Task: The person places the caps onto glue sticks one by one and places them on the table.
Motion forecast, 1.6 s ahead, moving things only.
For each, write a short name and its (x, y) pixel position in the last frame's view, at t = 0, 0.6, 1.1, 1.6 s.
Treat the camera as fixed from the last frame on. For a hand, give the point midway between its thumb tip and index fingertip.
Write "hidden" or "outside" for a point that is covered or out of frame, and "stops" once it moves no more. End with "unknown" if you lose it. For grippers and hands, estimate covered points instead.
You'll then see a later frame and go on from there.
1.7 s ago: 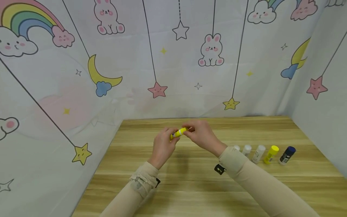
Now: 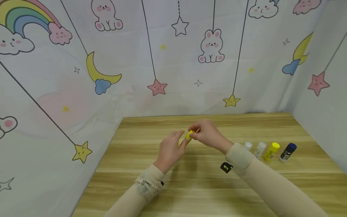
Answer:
small yellow glue stick: (186, 140) (198, 147) (209, 151) (219, 153)
yellow glue stick cap: (190, 134) (201, 140) (212, 143) (221, 145)
left hand: (184, 136) (182, 133) (181, 131) (179, 127)
right hand: (186, 133) (195, 140) (204, 143) (214, 145)

